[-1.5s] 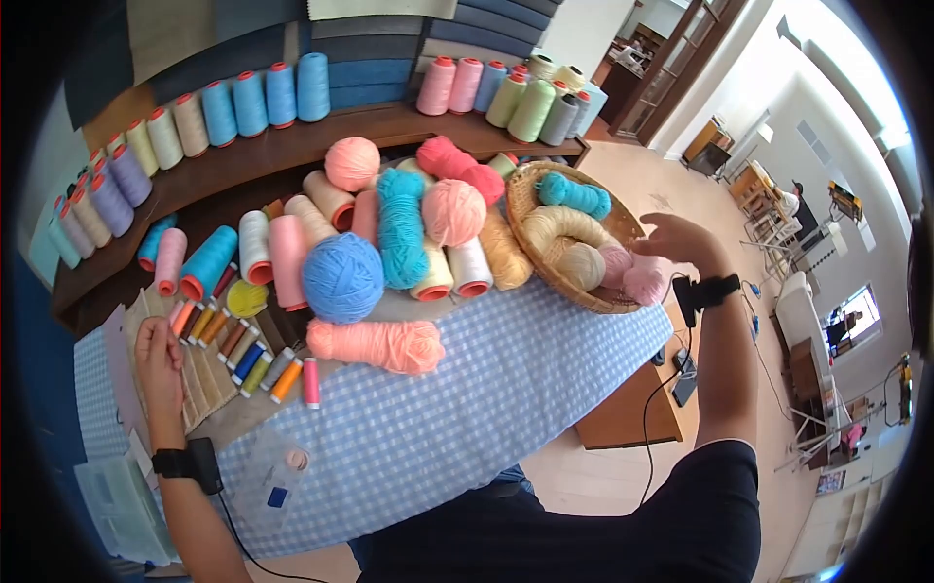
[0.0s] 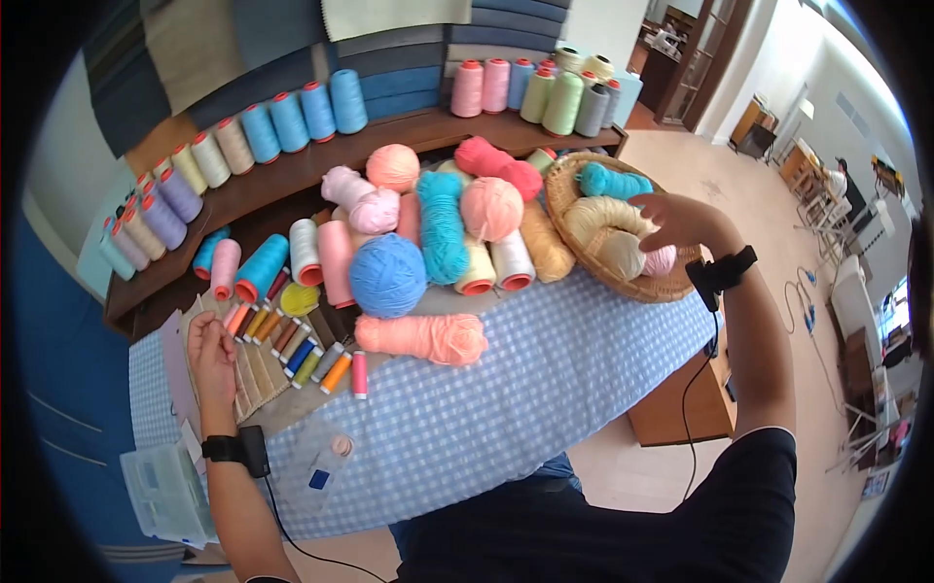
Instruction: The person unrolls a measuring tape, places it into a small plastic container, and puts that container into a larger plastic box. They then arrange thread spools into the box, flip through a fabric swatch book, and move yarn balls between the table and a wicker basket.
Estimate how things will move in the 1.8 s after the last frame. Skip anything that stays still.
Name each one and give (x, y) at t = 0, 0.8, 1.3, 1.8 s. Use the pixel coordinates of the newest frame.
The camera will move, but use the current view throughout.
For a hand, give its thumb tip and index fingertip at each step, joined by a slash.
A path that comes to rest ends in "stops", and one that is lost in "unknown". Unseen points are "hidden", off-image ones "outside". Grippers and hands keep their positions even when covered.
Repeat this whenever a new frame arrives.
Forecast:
white yarn ball: (622, 255) (299, 303) (190, 337) (174, 329)
light pink yarn ball: (658, 261) (658, 261) (648, 255) (656, 236)
left hand: (211, 323)/(212, 316) (250, 320)/(287, 262) (203, 345)/(175, 308) (196, 341)/(170, 308)
right hand: (641, 241)/(629, 199) (341, 363)/(284, 241) (647, 241)/(645, 203) (658, 239)/(654, 203)

